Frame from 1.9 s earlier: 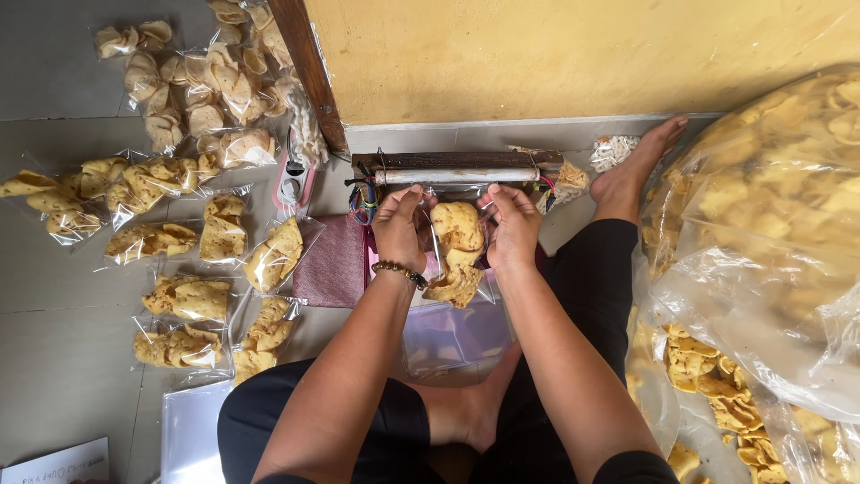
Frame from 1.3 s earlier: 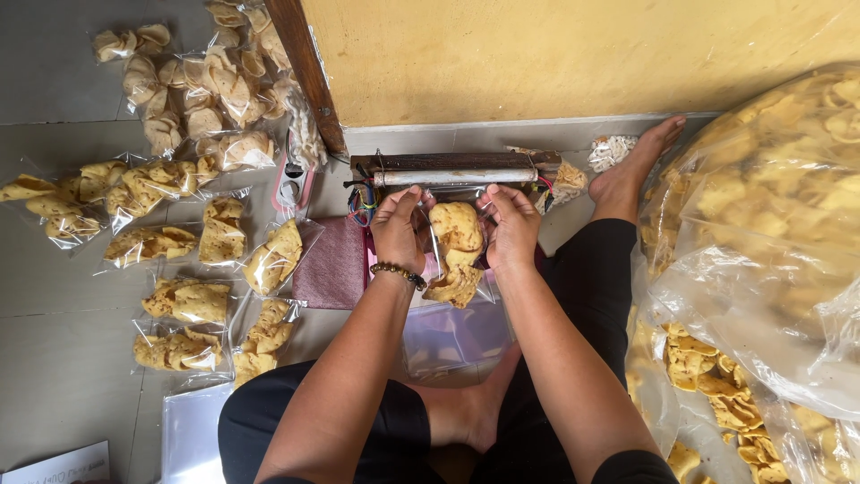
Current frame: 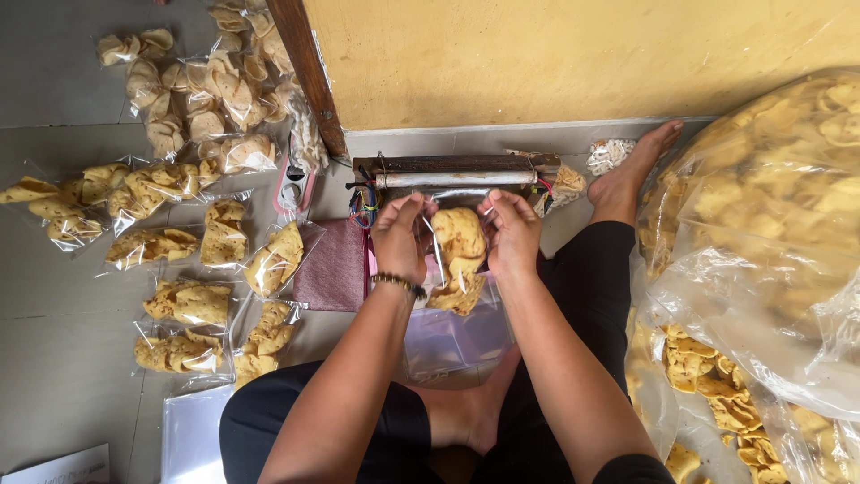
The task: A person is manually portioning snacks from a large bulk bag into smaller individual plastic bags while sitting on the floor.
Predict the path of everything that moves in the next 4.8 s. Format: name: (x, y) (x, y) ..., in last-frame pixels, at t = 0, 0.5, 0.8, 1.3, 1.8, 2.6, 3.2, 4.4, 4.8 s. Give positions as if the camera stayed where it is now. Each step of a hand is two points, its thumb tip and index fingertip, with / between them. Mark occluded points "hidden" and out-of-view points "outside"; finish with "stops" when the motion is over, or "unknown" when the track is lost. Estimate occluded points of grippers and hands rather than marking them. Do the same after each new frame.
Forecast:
small clear bag of crackers: (458, 255) (467, 328) (459, 360) (467, 408) outside (380, 388) (173, 236) stops
small clear plastic bag: hidden hidden hidden hidden hidden hidden (458, 326) (476, 335) outside
left hand: (417, 196)/(419, 198) (462, 310)/(466, 308) (455, 380)/(455, 372) (444, 424)/(452, 424) outside (387, 407)/(377, 398) (428, 355)/(426, 321) (441, 355)/(431, 319) outside/(580, 473)
right hand: (495, 193)/(498, 195) (489, 305)/(476, 296) (581, 375)/(583, 344) (653, 424)/(636, 428) outside outside/(441, 439) (672, 372)/(686, 358) (627, 378)/(644, 345) (686, 398)/(688, 388)

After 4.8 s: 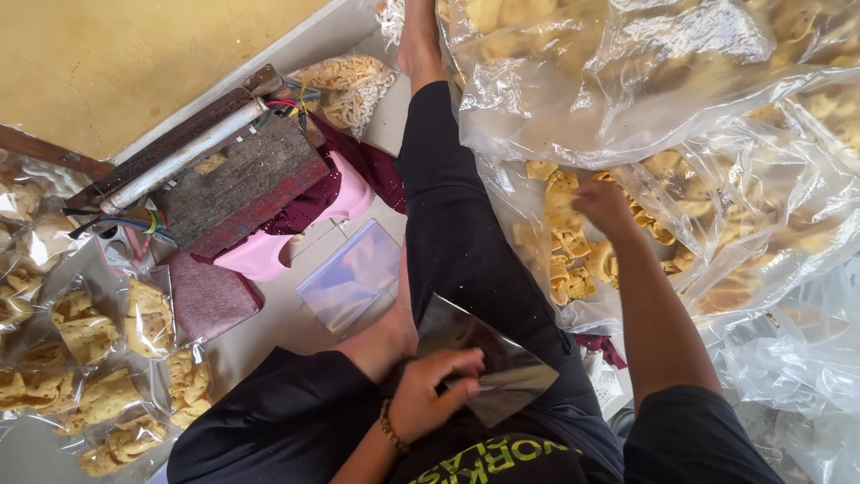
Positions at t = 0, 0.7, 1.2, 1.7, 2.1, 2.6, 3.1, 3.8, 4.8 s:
small clear plastic bag: (484, 360) (489, 364) (330, 331) (387, 419) (371, 343) (374, 353) (373, 376) (383, 380) (384, 324)
round yellow cracker: hidden hidden (575, 221) (472, 286) (362, 341) (366, 350) (371, 385) (389, 415) (360, 358)
left hand: (470, 386)/(475, 350) (421, 366)/(426, 341) (325, 385)/(309, 373) (362, 366)/(380, 379) (367, 345)/(369, 308) (380, 343)/(382, 314) (388, 392)/(353, 305) (390, 420)/(397, 375) (373, 366)/(341, 322)
right hand: (575, 208)/(575, 197) (567, 241)/(575, 241) (593, 229)/(601, 220) (495, 270)/(491, 249) (387, 344)/(364, 359) (381, 339)/(364, 343) (404, 379)/(410, 376) (550, 207)/(552, 197) (462, 256)/(475, 244)

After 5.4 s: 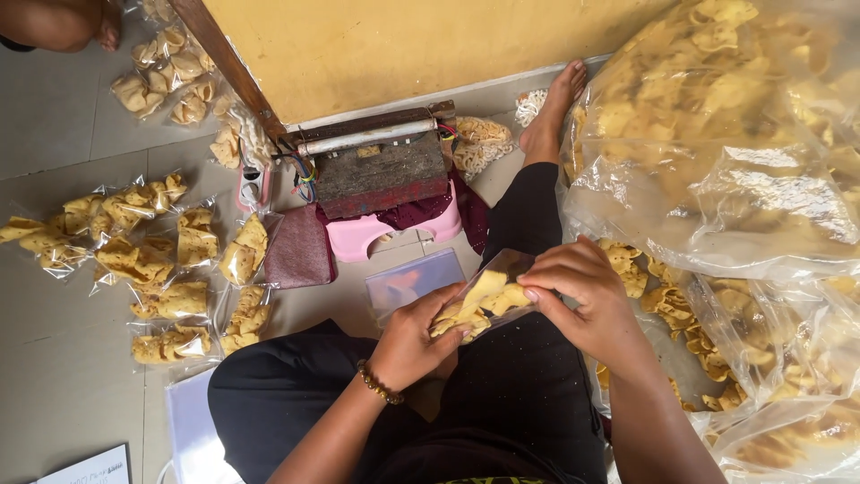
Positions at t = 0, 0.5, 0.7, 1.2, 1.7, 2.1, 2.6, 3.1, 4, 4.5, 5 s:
small clear plastic bag: (484, 298) (482, 318) (481, 327) (488, 296) (484, 335) (481, 338) (468, 325) (495, 326) (442, 336) (461, 361) (482, 384)
round yellow cracker: (456, 323) (463, 355) (465, 368) (471, 342) (457, 375) (463, 377) (454, 367) (470, 361) (426, 374) (444, 393) (465, 410)
long yellow cracker: (493, 294) (491, 312) (485, 320) (492, 275) (494, 319) (490, 324) (473, 307) (502, 314) (450, 317) (462, 349) (483, 379)
pale beige cracker: hidden hidden hidden hidden hidden hidden hidden hidden hidden (558, 319) (484, 336)
left hand: (463, 333)/(462, 284) (471, 347)/(466, 304) (474, 350)/(476, 320) (479, 312)/(485, 283) (465, 338)/(476, 322) (461, 342)/(469, 324) (448, 326)/(457, 308) (481, 334)/(486, 304) (433, 343)/(436, 317) (446, 385)/(458, 348) (469, 410)/(477, 380)
right hand: (523, 287)/(516, 282) (519, 325)/(511, 301) (508, 312)/(515, 314) (521, 279)/(529, 280) (649, 292)/(646, 285) (600, 373)/(595, 340) (647, 331)/(640, 319) (674, 306)/(671, 296) (671, 332)/(664, 324) (578, 320)/(570, 301) (502, 337)/(497, 325)

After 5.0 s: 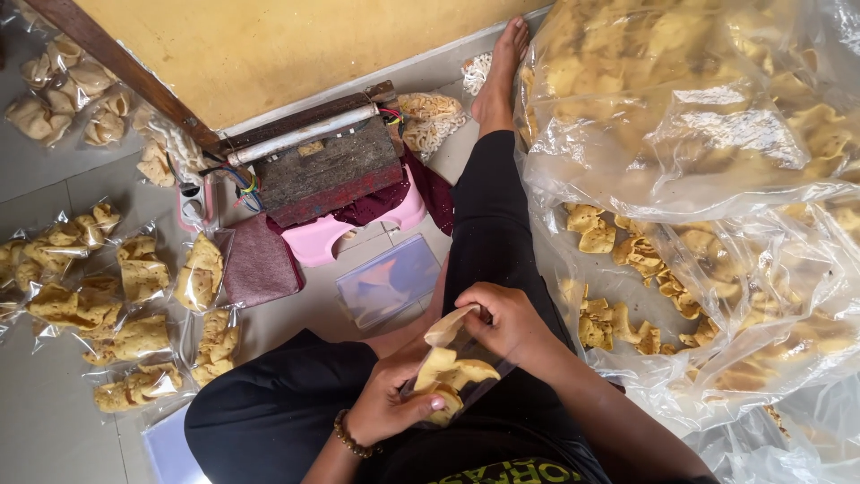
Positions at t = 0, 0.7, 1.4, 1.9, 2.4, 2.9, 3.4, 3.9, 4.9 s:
small clear plastic bag: (454, 372) (325, 429) (423, 478) (438, 453) (420, 368) (457, 320) (503, 300) (496, 292) (503, 339)
round yellow cracker: (441, 403) hidden hidden hidden (430, 409) (468, 366) (478, 346) (469, 333) (487, 375)
long yellow cracker: (454, 368) (321, 425) (423, 483) (437, 448) (415, 349) (450, 294) (512, 289) (504, 276) (511, 322)
pale beige cracker: (450, 324) (404, 392) (87, 253) hidden hidden hidden hidden hidden hidden
wide curved yellow cracker: hidden hidden hidden hidden hidden (594, 266) (619, 225) (577, 220) (597, 310)
left hand: (444, 403)/(449, 370) (333, 458)/(330, 427) outside/(414, 447) outside/(430, 426) (405, 380)/(417, 360) (458, 359)/(444, 291) (487, 318)/(489, 270) (470, 288)/(484, 264) (494, 362)/(494, 310)
right hand: (468, 321)/(461, 311) (418, 373)/(404, 378) (248, 273)/(222, 210) (396, 337)/(374, 318) (622, 276)/(626, 263) (595, 278)/(597, 267) (630, 237)/(630, 215) (591, 219)/(575, 202) (592, 322)/(596, 295)

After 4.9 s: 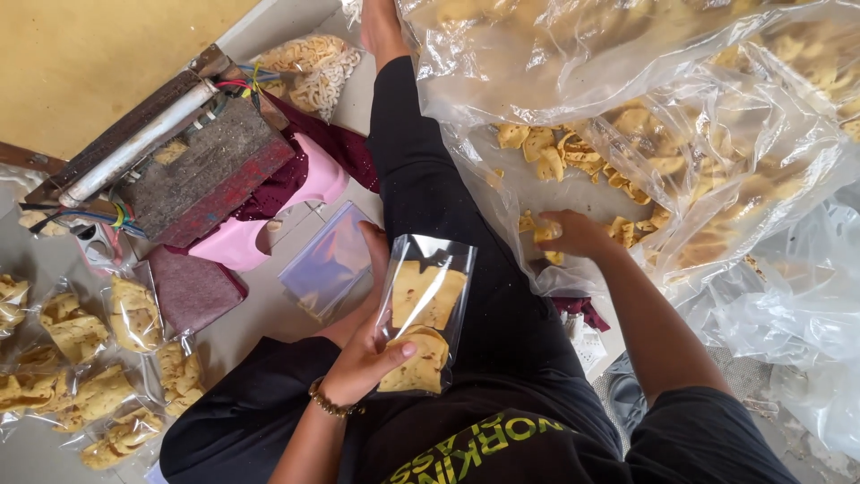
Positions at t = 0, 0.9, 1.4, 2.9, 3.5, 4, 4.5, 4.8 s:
small clear plastic bag: (423, 316) (394, 284) (414, 277) (402, 318) (390, 305) (382, 310) (383, 321) (379, 308)
round yellow cracker: (414, 360) (399, 328) (405, 325) (398, 356) (399, 344) (390, 353) (391, 366) (382, 349)
long yellow cracker: (427, 296) (389, 259) (415, 261) (407, 277) (391, 268) (383, 283) (376, 291) (354, 284)
small curled yellow cracker: hidden (570, 160) (551, 166) (434, 269) (402, 271) (403, 283) (401, 298) (394, 273)
left hand: (415, 347)/(409, 286) (391, 315)/(386, 265) (407, 323)/(390, 261) (402, 312)/(406, 278) (395, 302)/(393, 259) (392, 300)/(390, 258) (386, 281)/(392, 253) (370, 290)/(364, 249)
right hand: (542, 245)/(542, 214) (570, 186)/(572, 181) (558, 179)/(563, 142) (410, 281)/(417, 274) (388, 267)/(403, 263) (383, 256)/(388, 266) (357, 255)/(364, 252) (407, 236)/(398, 217)

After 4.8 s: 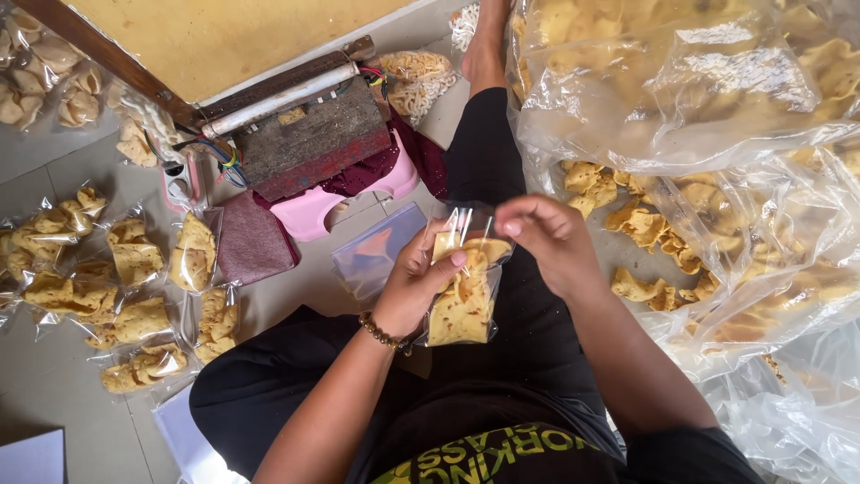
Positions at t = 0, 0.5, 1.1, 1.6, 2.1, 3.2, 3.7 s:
small clear plastic bag: (465, 280) (445, 254) (409, 252) (386, 255) (357, 226) (330, 167) (327, 166)
round yellow cracker: (458, 317) hidden hidden hidden hidden (350, 197) (347, 195)
long yellow cracker: (449, 253) hidden hidden hidden hidden (301, 159) (298, 156)
small curled yellow cracker: (488, 253) (448, 260) (416, 253) (391, 256) (371, 224) (325, 145) (322, 142)
left hand: (465, 260)/(464, 226) (402, 227)/(425, 229) (368, 253)/(362, 237) (339, 246)/(340, 237) (315, 222)/(321, 216) (264, 133)/(264, 133) (260, 129)/(261, 125)
right hand: (511, 222)/(504, 205) (500, 220)/(499, 229) (461, 243)/(461, 220) (439, 226)/(433, 230) (381, 193)/(377, 200) (336, 96)/(341, 99) (335, 94)/(339, 95)

